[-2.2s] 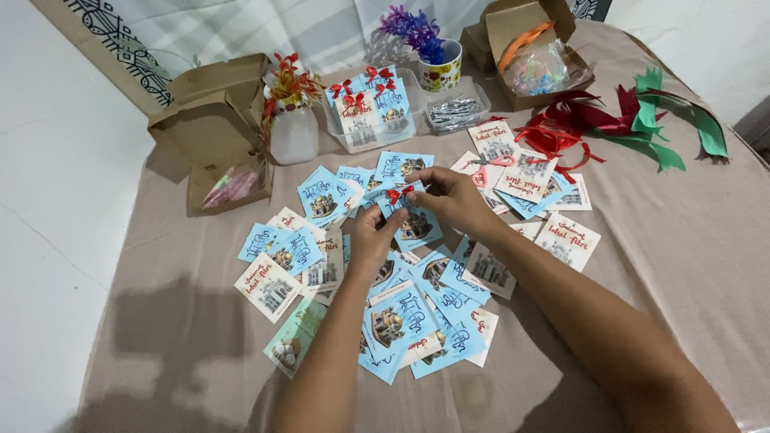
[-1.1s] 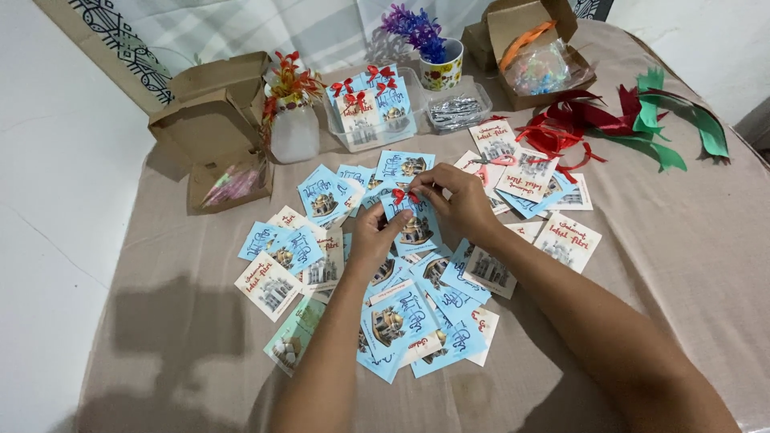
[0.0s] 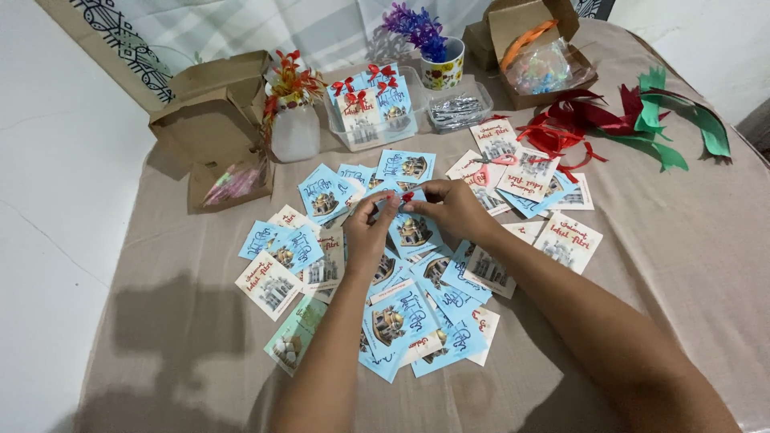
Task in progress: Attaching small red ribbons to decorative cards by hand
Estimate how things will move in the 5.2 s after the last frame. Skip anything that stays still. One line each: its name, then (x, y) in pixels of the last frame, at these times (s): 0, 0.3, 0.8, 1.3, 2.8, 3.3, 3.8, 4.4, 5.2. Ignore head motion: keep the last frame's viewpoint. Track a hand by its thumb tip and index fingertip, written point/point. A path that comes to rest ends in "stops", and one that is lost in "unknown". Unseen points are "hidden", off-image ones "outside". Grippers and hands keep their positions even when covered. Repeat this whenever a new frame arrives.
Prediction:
right hand: (405, 207)/(405, 199) (406, 206)/(404, 199) (402, 204)/(402, 201) (401, 206)/(403, 204) (411, 193)/(415, 184) (398, 209)/(405, 198) stops

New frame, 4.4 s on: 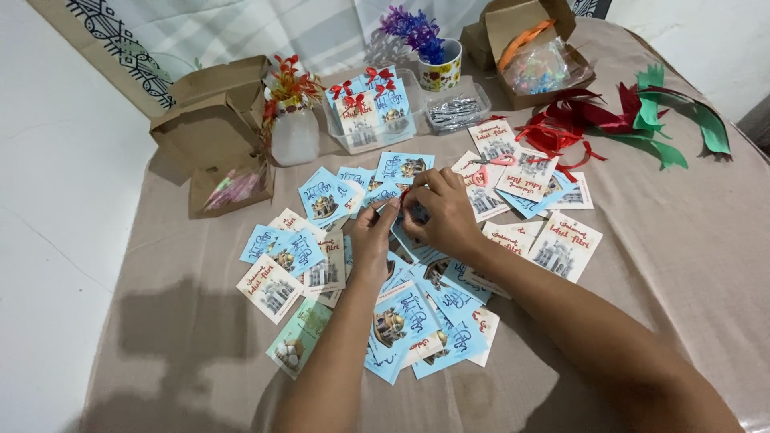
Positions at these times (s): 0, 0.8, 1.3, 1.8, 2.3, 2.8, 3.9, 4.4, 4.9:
blue card with red bows: (410, 225) (403, 214) (401, 211) (409, 216) (413, 217) (397, 208) (409, 151) (390, 73) (388, 105)
left hand: (399, 201)/(398, 201) (389, 196)/(387, 196) (401, 204)/(397, 218) (406, 206)/(406, 214) (414, 208)/(408, 226) (392, 202)/(394, 214) (410, 219)/(410, 214) (414, 224)/(416, 219) (414, 227)/(416, 222)
right hand: (400, 212)/(404, 203) (407, 200)/(404, 198) (407, 196)/(405, 196) (397, 201)/(397, 188) (408, 191)/(405, 194) (405, 205)/(406, 201) (436, 138)/(430, 142) (411, 60)/(421, 76) (408, 95)/(402, 86)

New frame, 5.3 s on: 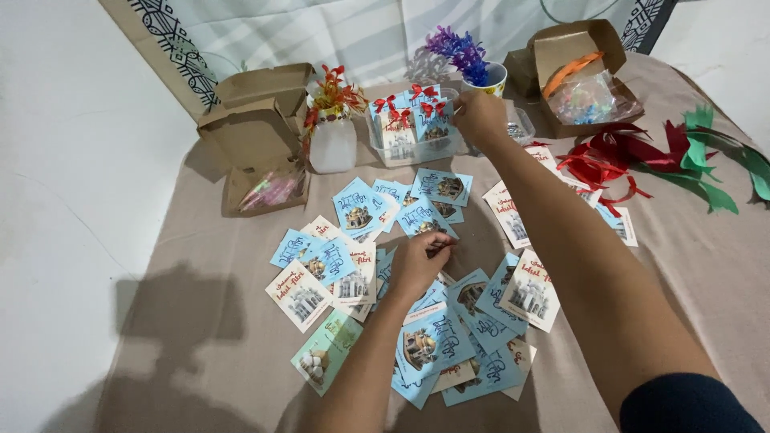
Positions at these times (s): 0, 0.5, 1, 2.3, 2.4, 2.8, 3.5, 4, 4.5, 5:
blue mosque greeting card: (423, 221) (423, 221) (423, 221) (423, 221) (423, 221) (428, 226) (470, 169) (467, 165) (449, 174) (443, 181)
blue mosque greeting card: hidden hidden hidden hidden hidden hidden (410, 215) (427, 228) (441, 239) (443, 240)
left hand: (450, 248)/(453, 243) (448, 250)/(450, 241) (453, 249)/(454, 247) (404, 213)/(404, 205) (402, 211)/(401, 203) (404, 212)/(402, 205) (463, 250)/(439, 226) (463, 239)/(443, 215) (458, 232)/(433, 215) (421, 230)/(380, 209)
right hand: (456, 119)/(453, 110) (452, 124)/(454, 96) (492, 102)/(494, 94) (485, 215)/(492, 200) (455, 225)/(470, 215) (435, 234)/(451, 228) (485, 180)/(495, 180) (479, 180)/(492, 179) (461, 193)/(473, 189) (459, 197)/(468, 193)

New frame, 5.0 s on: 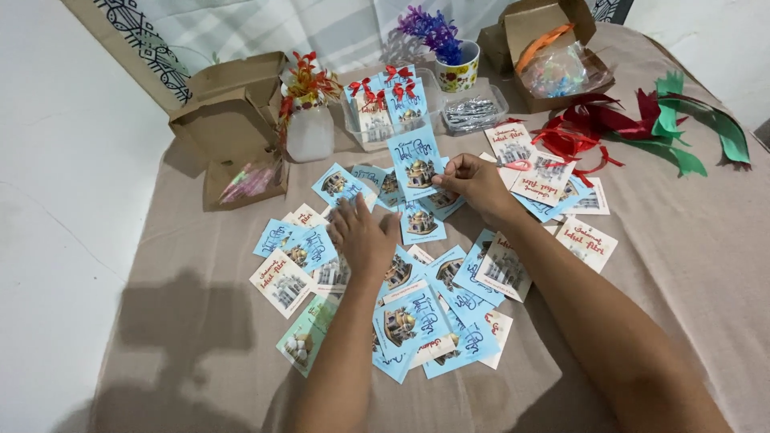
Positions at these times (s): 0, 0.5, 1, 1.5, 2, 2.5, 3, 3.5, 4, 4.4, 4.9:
blue mosque greeting card: (416, 164) (414, 168) (404, 176) (422, 201) (418, 217) (419, 223) stops
blue mosque greeting card: (340, 188) (368, 185) stops
left hand: (399, 214)/(358, 196) (420, 215)/(390, 197) (403, 196)/(387, 189) (408, 206)/(412, 213) (392, 200)/(392, 195) (400, 204)/(401, 196) (401, 199)/(403, 200) (405, 204)/(399, 193) (398, 201)/(400, 194) stops
right hand: (434, 179)/(443, 174) (431, 185)/(440, 178) (426, 193)/(433, 187) (422, 184)/(421, 170) (420, 197)/(416, 181) (417, 202)/(410, 188) (417, 200)/(410, 192) (419, 196)/(413, 187) (414, 201)/(406, 190) (420, 201)/(409, 192) (420, 202)/(409, 195)

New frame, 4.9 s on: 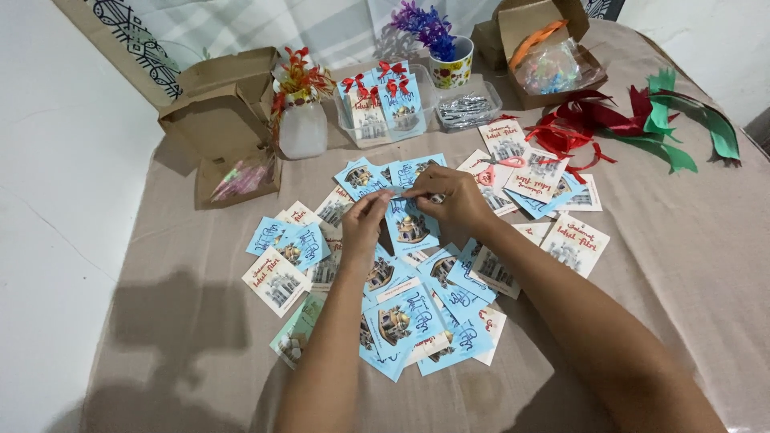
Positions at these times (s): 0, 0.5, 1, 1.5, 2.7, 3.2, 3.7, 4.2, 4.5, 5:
left hand: (389, 197)/(393, 192) (391, 196)/(389, 188) (386, 196)/(385, 186) (385, 196)/(387, 186) (394, 196)/(395, 192) (397, 196)/(400, 193) (400, 201)/(402, 200) (390, 192)/(398, 192) (385, 195)/(395, 198) (393, 199)/(398, 209)

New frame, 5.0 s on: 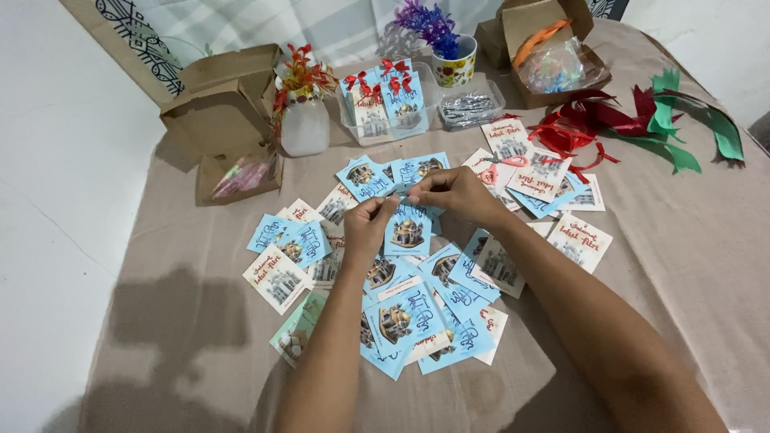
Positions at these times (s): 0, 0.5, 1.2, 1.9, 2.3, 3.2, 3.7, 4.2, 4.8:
blue mosque greeting card: (408, 226) (400, 188) (378, 170) (381, 174) (382, 170) (371, 170) stops
small pink ribbon: (488, 173) (488, 173) (488, 173) (488, 173) (488, 173) (488, 173) (493, 174) (500, 166) (504, 146)
left hand: (395, 197)/(400, 208) (392, 209)/(390, 191) (399, 196)/(399, 212) (403, 199)/(401, 213) (401, 204)/(396, 221) (394, 198)/(391, 213) stops
right hand: (410, 201)/(407, 195) (427, 173)/(424, 169) (415, 183)/(414, 182) (415, 182)/(418, 184) (408, 198)/(410, 202) (495, 164)/(500, 156) (491, 175)/(512, 158) (497, 171)/(507, 156) (494, 165)/(503, 142)

